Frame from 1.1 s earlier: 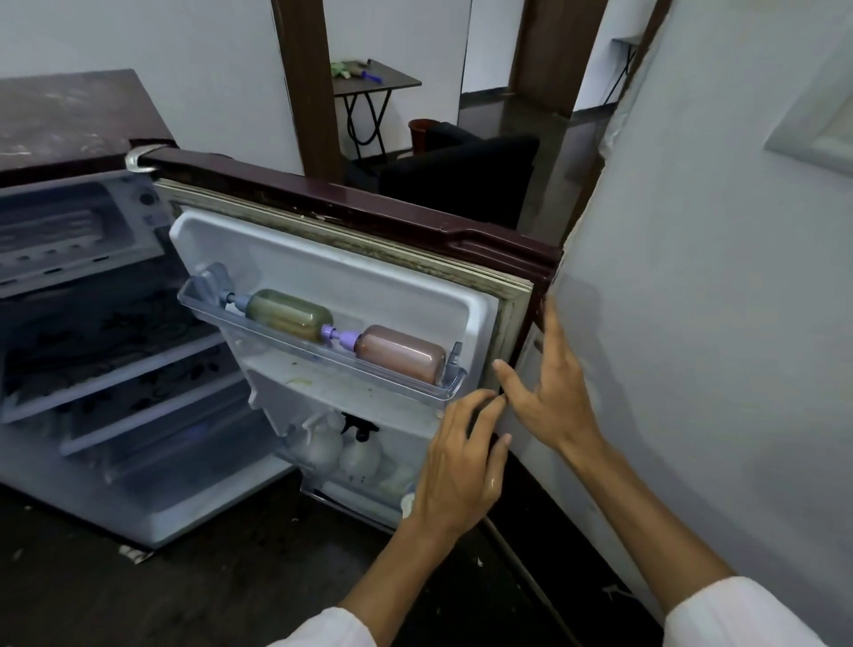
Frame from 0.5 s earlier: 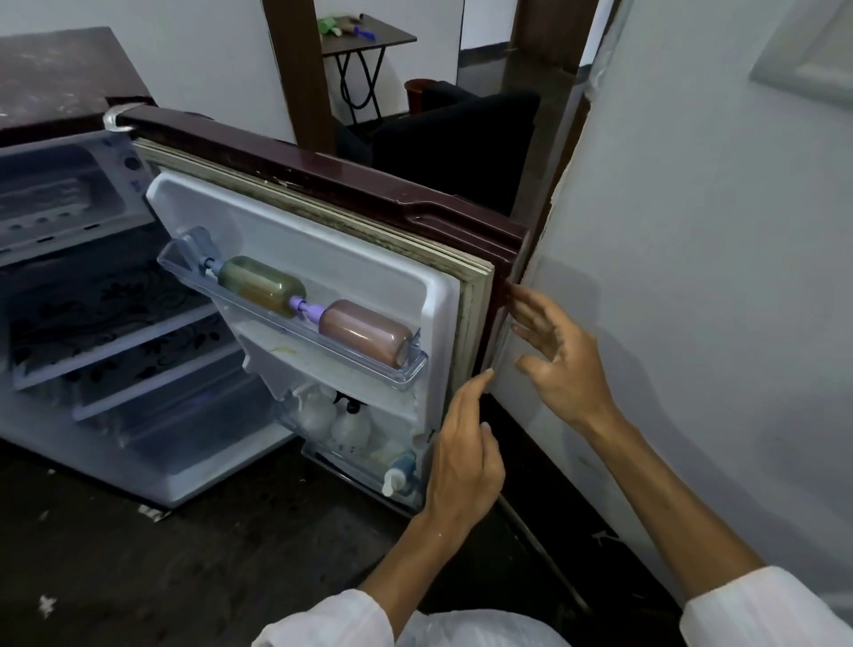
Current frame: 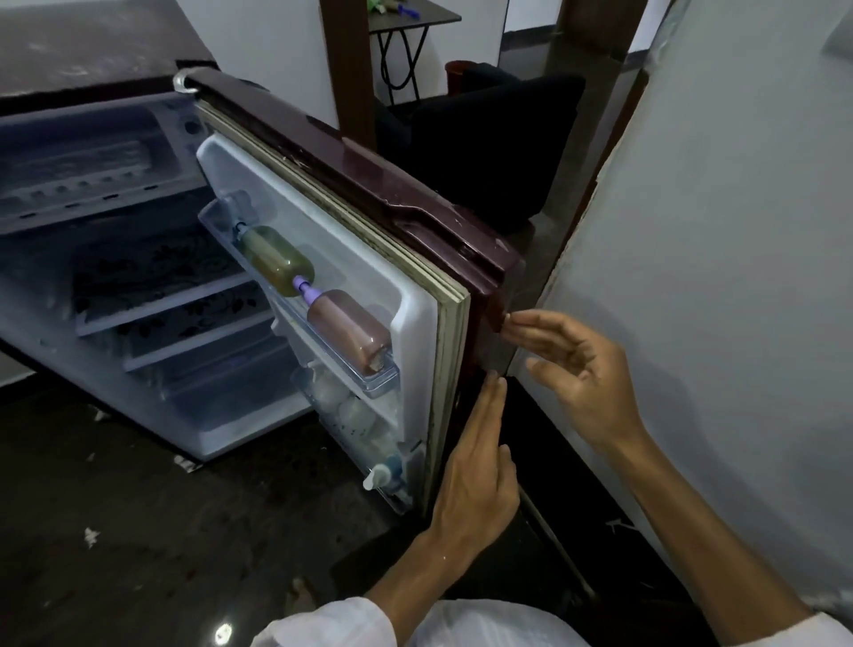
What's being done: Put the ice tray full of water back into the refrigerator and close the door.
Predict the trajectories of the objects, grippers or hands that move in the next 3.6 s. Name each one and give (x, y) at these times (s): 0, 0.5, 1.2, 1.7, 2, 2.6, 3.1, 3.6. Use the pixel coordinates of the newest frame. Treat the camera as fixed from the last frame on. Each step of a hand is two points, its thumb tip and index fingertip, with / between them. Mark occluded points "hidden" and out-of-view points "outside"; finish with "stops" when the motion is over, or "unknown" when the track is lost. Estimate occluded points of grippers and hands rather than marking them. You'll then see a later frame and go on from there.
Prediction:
maroon refrigerator door: (349, 293) (300, 318) (216, 345) (149, 334) (133, 319) (111, 285) (121, 256) (136, 254)
left hand: (502, 442)/(496, 375) (451, 462)/(414, 408) (303, 461)/(256, 437) (134, 480)/(130, 458) (61, 472)/(52, 450) outside outside outside
right hand: (524, 362)/(514, 320) (452, 367)/(450, 334) (266, 447)/(241, 417) (94, 468)/(67, 462) (13, 450)/outside outside outside outside

